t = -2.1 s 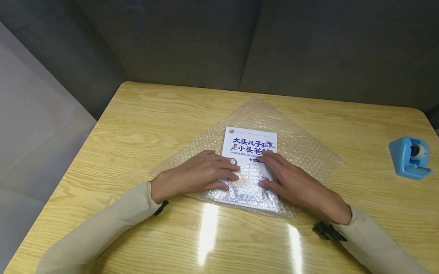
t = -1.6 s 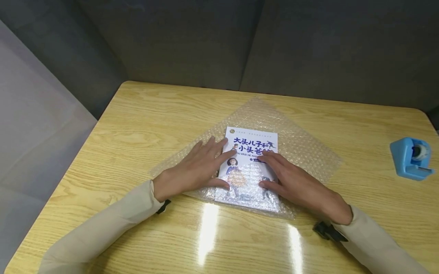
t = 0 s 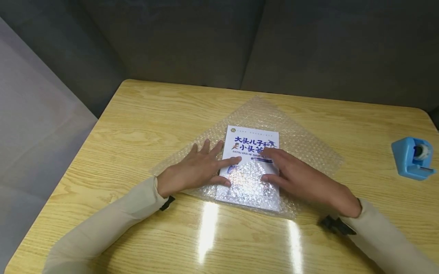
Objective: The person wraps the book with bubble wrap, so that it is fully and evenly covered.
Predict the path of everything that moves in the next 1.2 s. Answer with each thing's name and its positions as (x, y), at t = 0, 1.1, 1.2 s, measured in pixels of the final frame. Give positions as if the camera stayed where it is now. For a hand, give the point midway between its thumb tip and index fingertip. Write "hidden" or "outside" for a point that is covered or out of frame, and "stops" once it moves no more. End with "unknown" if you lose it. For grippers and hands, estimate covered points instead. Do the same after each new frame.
right hand: (266, 163) (269, 130) (268, 126)

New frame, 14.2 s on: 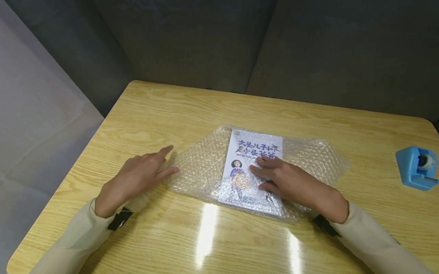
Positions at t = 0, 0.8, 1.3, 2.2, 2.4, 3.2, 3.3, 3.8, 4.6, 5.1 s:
clear bubble wrap sheet: (253, 172) (253, 171) (254, 171) (254, 172) (254, 172) (254, 171) (254, 171) (256, 172) (261, 172) (265, 172)
left hand: (182, 157) (181, 156) (180, 155) (183, 149) (183, 146) (183, 156) (184, 157) (190, 159) (213, 163) (223, 161)

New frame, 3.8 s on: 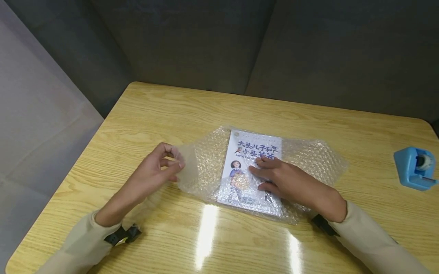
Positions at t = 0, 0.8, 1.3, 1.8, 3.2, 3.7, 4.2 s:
clear bubble wrap sheet: (256, 172) (261, 173) (264, 172) (268, 173) (271, 174) stops
left hand: (190, 160) (213, 163) (223, 162) (241, 163) (259, 169) (256, 180) (257, 180)
right hand: (259, 177) (260, 176) (260, 177) (260, 176) (266, 176) (273, 173) (270, 167)

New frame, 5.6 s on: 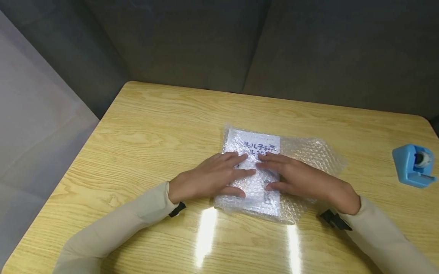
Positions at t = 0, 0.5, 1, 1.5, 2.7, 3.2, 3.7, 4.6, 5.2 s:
left hand: (255, 182) (243, 186) (246, 185) (247, 187) unknown
right hand: (266, 175) (266, 175) (266, 176) (266, 175) (295, 158) (324, 151) (337, 151) (341, 153) (342, 152)

